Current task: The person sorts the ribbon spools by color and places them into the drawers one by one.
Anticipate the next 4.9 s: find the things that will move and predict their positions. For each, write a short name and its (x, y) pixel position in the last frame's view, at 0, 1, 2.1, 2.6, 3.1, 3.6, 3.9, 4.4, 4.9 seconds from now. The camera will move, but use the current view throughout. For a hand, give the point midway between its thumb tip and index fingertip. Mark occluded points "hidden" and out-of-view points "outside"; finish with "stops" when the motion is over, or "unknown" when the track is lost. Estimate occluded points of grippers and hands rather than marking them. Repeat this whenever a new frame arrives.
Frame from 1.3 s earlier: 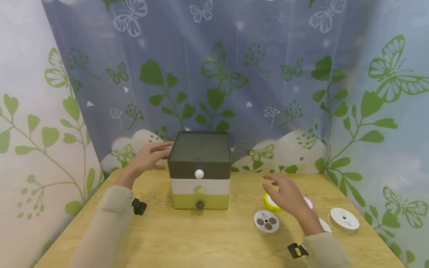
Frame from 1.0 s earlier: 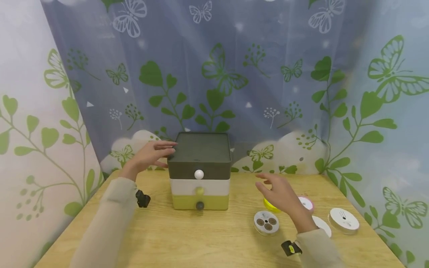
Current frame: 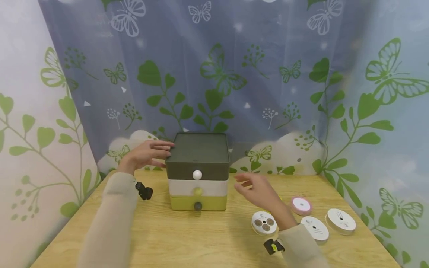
dark green drawer with white knob: (198, 170) (198, 170) (198, 170) (198, 171) (197, 173) (197, 175) (197, 177) (196, 181) (196, 184)
right hand: (233, 179) (214, 183) (198, 175) (195, 175) (196, 176) (195, 181) (195, 184) (195, 190) (195, 197)

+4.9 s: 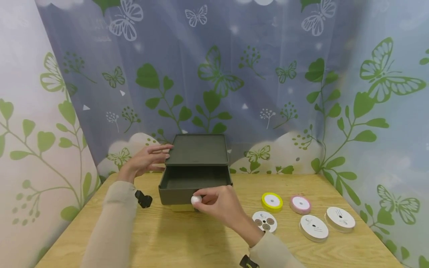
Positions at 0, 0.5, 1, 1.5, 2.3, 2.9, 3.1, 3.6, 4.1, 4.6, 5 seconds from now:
dark green drawer with white knob: (196, 185) (196, 187) (196, 190) (195, 191) (194, 194) stops
right hand: (194, 197) (194, 201) (194, 206) (194, 209) (191, 217) (189, 223) (190, 224) (226, 216) (247, 201) (254, 214) (256, 219)

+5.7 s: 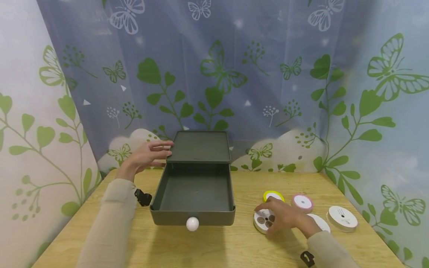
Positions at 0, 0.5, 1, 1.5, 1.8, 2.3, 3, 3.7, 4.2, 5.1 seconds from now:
white ribbon spool with four holes: (265, 220) (269, 214) (269, 206) (266, 194) (263, 186) (255, 180) (236, 176) (212, 175) (197, 177) (183, 182)
right hand: (259, 219) (262, 212) (262, 204) (260, 195) (257, 189) (250, 182) (232, 178) (209, 177) (194, 179) (181, 183)

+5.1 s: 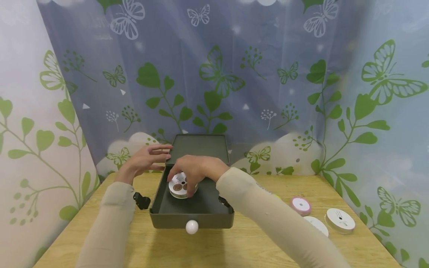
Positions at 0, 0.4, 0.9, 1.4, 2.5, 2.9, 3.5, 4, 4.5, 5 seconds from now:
right hand: (180, 186) (179, 188) (179, 186) (180, 183) (241, 177) (259, 197) (284, 216) (300, 220) (303, 221) (304, 226)

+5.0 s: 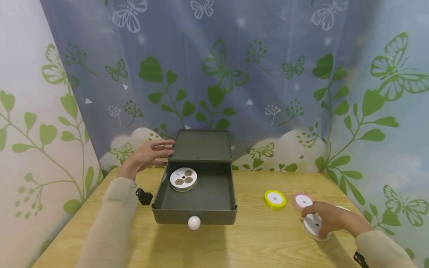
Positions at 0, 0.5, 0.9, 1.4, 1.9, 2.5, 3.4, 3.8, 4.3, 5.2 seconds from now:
plain white ribbon spool: (316, 226) (312, 224) (305, 207) (288, 189) (271, 182) (257, 175) (232, 172) (220, 175) (213, 178) (215, 184)
right hand: (307, 223) (302, 218) (294, 204) (278, 188) (263, 182) (252, 175) (227, 172) (216, 175) (208, 177) (210, 183)

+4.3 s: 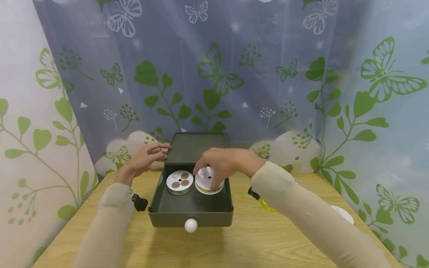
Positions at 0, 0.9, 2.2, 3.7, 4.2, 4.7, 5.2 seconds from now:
right hand: (204, 179) (206, 185) (206, 178) (264, 159) (301, 178) (320, 193) (326, 205)

